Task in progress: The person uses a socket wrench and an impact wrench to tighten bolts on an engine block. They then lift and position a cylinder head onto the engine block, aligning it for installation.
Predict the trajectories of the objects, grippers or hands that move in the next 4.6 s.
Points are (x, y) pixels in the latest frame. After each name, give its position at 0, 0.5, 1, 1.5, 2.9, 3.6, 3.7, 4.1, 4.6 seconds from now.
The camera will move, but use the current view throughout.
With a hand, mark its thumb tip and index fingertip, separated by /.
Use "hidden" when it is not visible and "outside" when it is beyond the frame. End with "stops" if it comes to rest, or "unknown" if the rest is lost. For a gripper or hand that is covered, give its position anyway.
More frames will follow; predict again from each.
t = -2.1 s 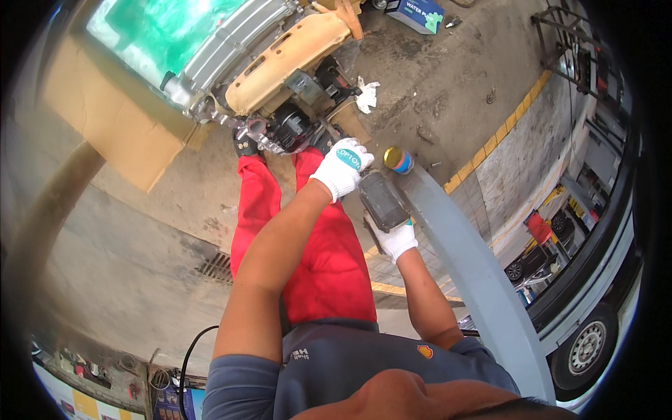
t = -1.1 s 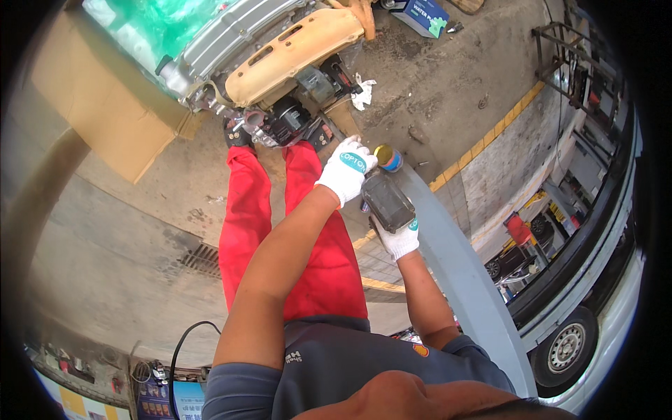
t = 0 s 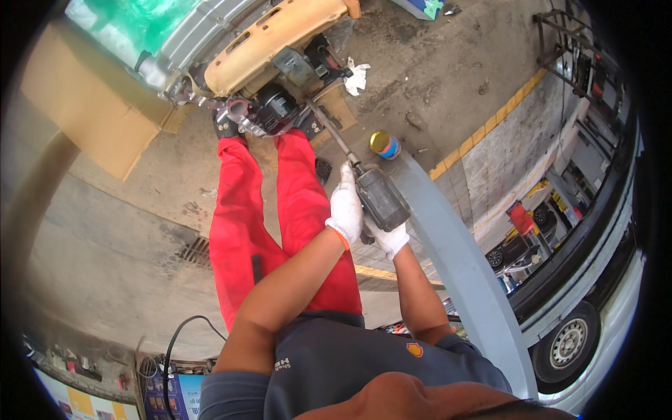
dark cordless impact wrench: (381, 199) (376, 198) (377, 196) (378, 192) (351, 194) (349, 215) (345, 208) (350, 197) (354, 197)
long steel extension bar: (336, 136) (332, 134) (333, 133) (335, 132) (324, 128) (327, 142) (322, 140) (329, 135) (329, 134)
left hand: (339, 164)/(363, 168) (343, 149)/(356, 153) (350, 146)/(358, 151) (348, 146)/(357, 152) (331, 140)/(342, 150) (336, 162)/(344, 172) (332, 157)/(340, 168) (340, 147)/(347, 158) (341, 147)/(348, 158)
right hand: (361, 212)/(362, 194) (354, 212)/(359, 192) (359, 209)/(358, 195) (375, 199)/(376, 182) (364, 201)/(366, 176) (344, 226)/(351, 199) (342, 215)/(344, 195) (352, 205)/(356, 192) (358, 205)/(363, 188)

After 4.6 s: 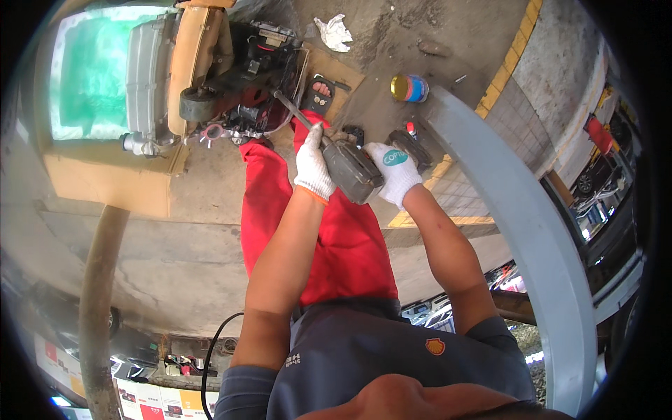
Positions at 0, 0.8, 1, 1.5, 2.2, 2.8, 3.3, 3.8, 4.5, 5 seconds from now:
dark cordless impact wrench: (354, 171) (366, 191) (360, 188) (351, 153) (358, 162) (354, 167) (362, 189) (360, 185) (346, 179) (356, 175)
long steel extension bar: (299, 117) (309, 117) (305, 119) (293, 101) (296, 106) (294, 108) (308, 127) (303, 118) (294, 118) (297, 116)
left hand: (317, 124)/(329, 132) (326, 133)/(344, 140) (323, 131)/(341, 142) (306, 106)/(323, 111) (309, 111)/(327, 112) (311, 113)/(323, 118) (324, 134)/(335, 143) (322, 131)/(334, 141) (302, 126)/(317, 134) (311, 127)/(325, 135)
right hand: (366, 177)/(367, 156) (365, 201)/(368, 171) (356, 201)/(355, 172) (355, 165)/(354, 142) (376, 171)/(370, 142) (369, 176)/(364, 145) (359, 193)/(355, 174) (367, 167)/(354, 164) (366, 181)/(362, 154) (378, 172)/(372, 153)

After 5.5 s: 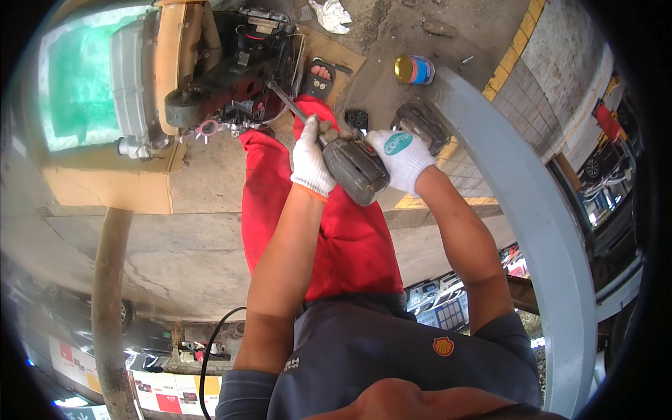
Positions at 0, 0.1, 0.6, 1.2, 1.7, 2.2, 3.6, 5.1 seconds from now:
dark cordless impact wrench: (356, 169) (355, 170) (360, 204) (327, 170) (335, 179) (333, 179) (364, 223) (327, 114)
long steel extension bar: (293, 107) (293, 108) (288, 131) (264, 113) (267, 117) (266, 117) (246, 169) (244, 177)
small steel socket: (273, 85) (273, 87) (257, 97) (253, 98) (254, 98) (255, 99) (227, 142) (253, 130)
left hand: (309, 117)/(323, 126) (310, 118)/(324, 128) (309, 142)/(324, 154) (277, 111)/(295, 118) (287, 118)/(297, 129) (286, 117)/(296, 125) (256, 168)/(268, 175) (261, 195)/(279, 203)
right hand: (380, 166)/(373, 143) (378, 167)/(371, 142) (369, 204)/(361, 170) (355, 172)/(348, 142) (353, 181)/(349, 150) (352, 180)/(350, 151) (363, 210)/(350, 187) (301, 138)/(309, 130)

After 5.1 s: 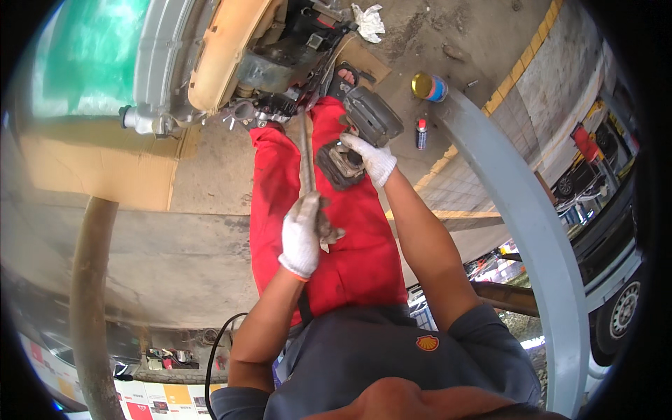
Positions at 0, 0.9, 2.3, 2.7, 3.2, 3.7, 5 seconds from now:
dark cordless impact wrench: (371, 118) (401, 129) (393, 99) (377, 121) (421, 109) (443, 124) (328, 103)
long steel extension bar: (308, 168) (319, 105) (357, 174) (336, 202) (342, 234) outside outside
small steel socket: (306, 120) (326, 79) (364, 111) (349, 142) (392, 125) hidden hidden
left hand: (309, 192)/(323, 202) (332, 118)/(353, 120) (370, 220)/(369, 220) (349, 166)/(350, 166) (366, 160)/(360, 154) (424, 100)/(424, 99) (305, 81)/(318, 77)
right hand: (342, 137)/(347, 131) (372, 144)/(376, 140) (363, 118)/(358, 113) (343, 142)/(340, 137) (390, 120)/(389, 118) (415, 139)/(420, 123) (332, 110)/(330, 102)

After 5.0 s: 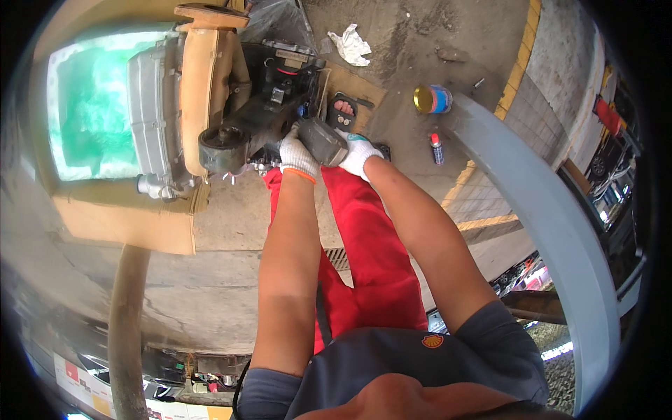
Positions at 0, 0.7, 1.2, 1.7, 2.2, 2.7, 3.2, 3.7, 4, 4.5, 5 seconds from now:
dark cordless impact wrench: (322, 142) (325, 138) (326, 138) (321, 140) (317, 132) (318, 130) (324, 135) (407, 65) (418, 42) stops
thin beige sensor wire: (326, 92) (326, 92) (326, 92) (326, 92) (326, 92) (326, 92) (326, 92) (326, 92) (326, 92) (355, 114) (233, 51)
left hand: (296, 124)/(308, 118) (294, 126)/(310, 112) (297, 124)/(316, 111) (283, 124)/(303, 114) (224, 174)/(208, 172) (213, 114)/(211, 119) (207, 125)/(206, 127) (213, 138)/(214, 132) (222, 137)/(223, 131) (237, 126)/(233, 127) (245, 110)/(243, 117)
right hand: (327, 149)/(326, 139) (351, 122)/(342, 113) (352, 126)/(342, 116) (343, 140)/(332, 126) (343, 130)/(332, 115) (345, 120)/(336, 109) (351, 132)/(336, 118) (420, 80)/(420, 64) (360, 81)/(363, 60) (347, 134)/(346, 137) (236, 37)/(236, 60)

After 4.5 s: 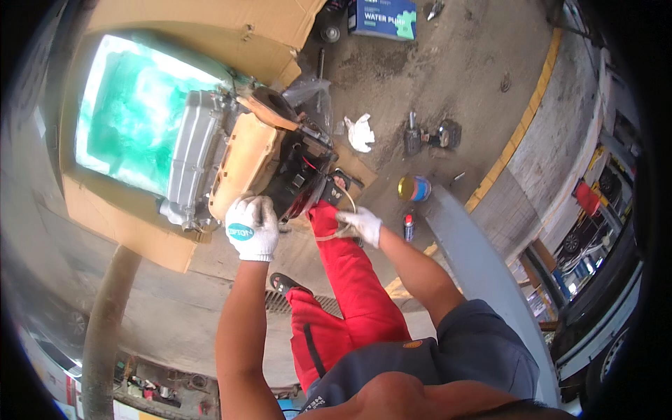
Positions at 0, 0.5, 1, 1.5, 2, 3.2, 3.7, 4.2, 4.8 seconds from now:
engine with silver cover and tan heat shield: (247, 165) (247, 165) (247, 165) (253, 161) (254, 153) (240, 140) (242, 148) (244, 150) (250, 150)
thin beige sensor wire: (349, 199) (286, 155) (247, 100) (272, 115) stops
left hand: (266, 200)/(264, 200) (276, 191)/(272, 195) (286, 187)/(283, 186) (156, 181)/(155, 175) (170, 175)/(173, 179) (165, 173)/(168, 178) (172, 174)/(175, 181) stops
right hand: (339, 213)/(337, 214) (295, 158)/(287, 167) (249, 141)/(265, 124) (254, 208)/(266, 185) (249, 197)/(256, 186) (233, 197)/(239, 192) (240, 199)/(248, 192) (239, 202)/(248, 196) (244, 206)/(250, 196)

